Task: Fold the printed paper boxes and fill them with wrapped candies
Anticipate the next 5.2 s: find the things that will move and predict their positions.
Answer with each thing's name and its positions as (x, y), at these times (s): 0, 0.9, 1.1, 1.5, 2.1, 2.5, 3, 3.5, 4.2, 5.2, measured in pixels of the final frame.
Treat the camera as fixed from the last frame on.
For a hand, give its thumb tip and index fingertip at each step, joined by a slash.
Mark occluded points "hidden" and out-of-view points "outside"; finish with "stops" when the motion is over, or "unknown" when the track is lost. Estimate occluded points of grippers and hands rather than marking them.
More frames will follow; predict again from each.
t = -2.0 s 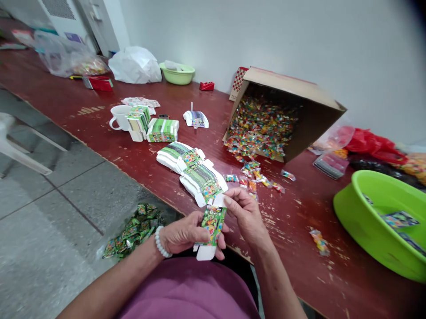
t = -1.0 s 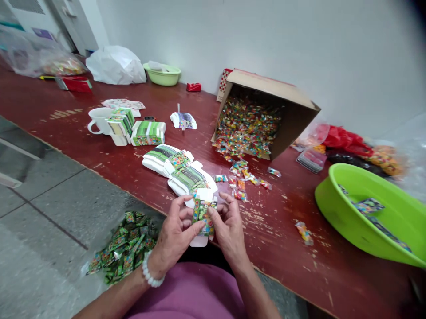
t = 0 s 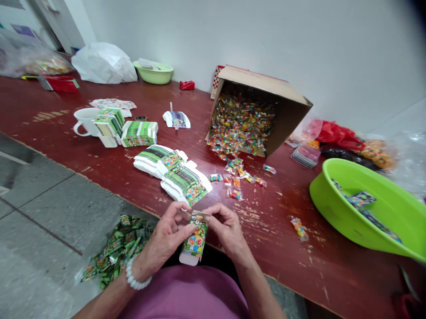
green printed paper box: (194, 238) (188, 236) (186, 240) (187, 242) (183, 241) (188, 227) (150, 262) (143, 243) (192, 240) (194, 236)
clear packet of multicolored candies: (234, 193) (234, 193) (234, 193) (234, 193) (234, 193) (233, 192) (232, 216) (229, 219) (204, 229) hidden
left hand: (198, 225)/(193, 212) (193, 211)/(207, 215) (192, 213)/(206, 217) (195, 215)/(205, 234) (192, 220)/(201, 219) (194, 213)/(197, 205) (150, 255)/(160, 234) (148, 242)/(157, 230) (196, 245)/(205, 231) (200, 246)/(205, 237)
right hand: (204, 217)/(204, 219) (197, 215)/(197, 218) (197, 221)/(195, 222) (197, 221)/(200, 227) (194, 230)/(190, 227) (229, 201)/(226, 194) (246, 209)/(242, 206) (231, 213)/(234, 210) (213, 229)/(208, 227) (206, 229)/(202, 230)

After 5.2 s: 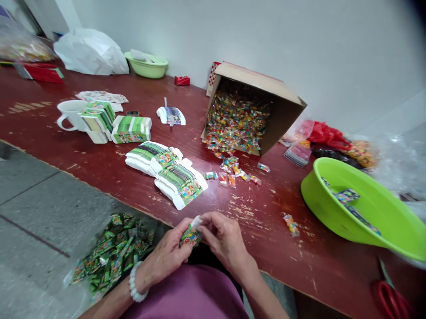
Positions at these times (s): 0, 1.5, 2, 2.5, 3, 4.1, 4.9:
green printed paper box: (190, 236) (178, 243) (181, 246) (165, 243) (96, 245) (124, 252) hidden
left hand: (196, 245)/(201, 236) (183, 216)/(194, 214) (185, 216)/(199, 219) (174, 218)/(182, 215) (107, 226)/(110, 223) (125, 228)/(136, 228) (74, 207)/(79, 203)
right hand: (202, 228)/(197, 229) (190, 227)/(188, 229) (188, 227)/(189, 231) (168, 251)/(172, 229) (191, 193)/(201, 183) (148, 250)/(158, 207) (181, 204)/(198, 180)

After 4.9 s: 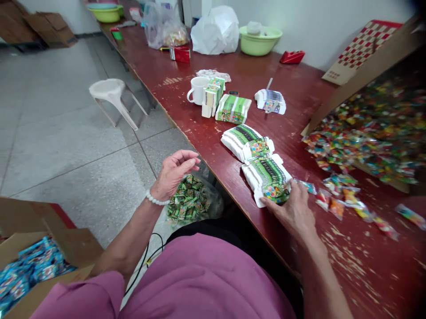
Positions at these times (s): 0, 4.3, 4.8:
green printed paper box: (276, 191) (268, 198) (277, 214)
left hand: (198, 161)/(198, 158) (189, 184)/(191, 183) (270, 209)/(259, 220)
right hand: (263, 196)/(288, 180) (277, 194)/(294, 192) (300, 223)/(296, 217)

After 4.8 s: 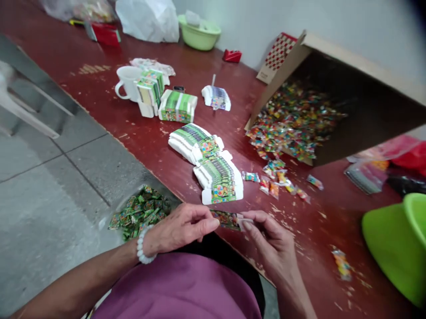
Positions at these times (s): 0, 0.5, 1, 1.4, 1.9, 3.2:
green printed paper box: (226, 220) (243, 250) (243, 257) (238, 255) (238, 248) (237, 227)
left hand: (216, 218)/(209, 232) (253, 289)/(238, 286) (270, 299)/(256, 271) (261, 303)/(251, 269) (252, 296)/(249, 258) (250, 238)/(241, 235)
right hand: (245, 223)/(242, 218) (265, 248)/(265, 237) (255, 260)/(257, 263) (247, 271)/(251, 268) (250, 275)/(248, 257) (250, 242)/(254, 222)

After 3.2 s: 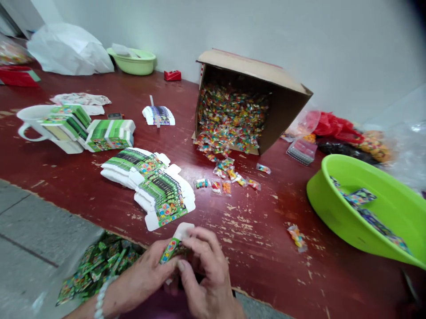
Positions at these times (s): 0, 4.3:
green printed paper box: (173, 251) (177, 233)
right hand: (188, 263)/(184, 240) (185, 224)/(182, 220)

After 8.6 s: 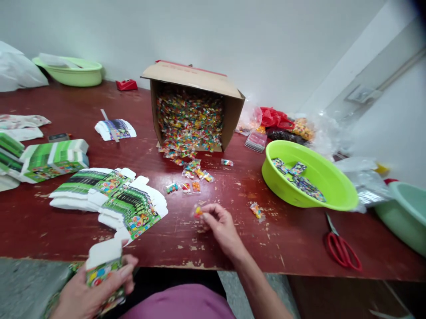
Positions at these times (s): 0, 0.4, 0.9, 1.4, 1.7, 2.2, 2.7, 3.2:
green printed paper box: (104, 277) (129, 262) (123, 267) (117, 266) (119, 265) (121, 263) (125, 264) (130, 258)
clear packet of red and orange candies: (198, 211) (165, 252) (160, 253) (154, 254) (156, 254) (157, 254) (161, 257) (223, 206)
left hand: (133, 263)/(125, 257) (157, 251)/(149, 236) (148, 252)/(141, 238) (144, 252)/(136, 249) (145, 253)/(138, 246) (146, 252)/(139, 241) (150, 252)/(144, 241) (150, 247)/(146, 237)
right hand: (203, 212)/(202, 212) (174, 242)/(175, 235) (170, 245)/(171, 237) (160, 255)/(166, 240) (156, 259)/(165, 242) (155, 257)/(166, 243) (160, 259)/(169, 246) (224, 204)/(225, 199)

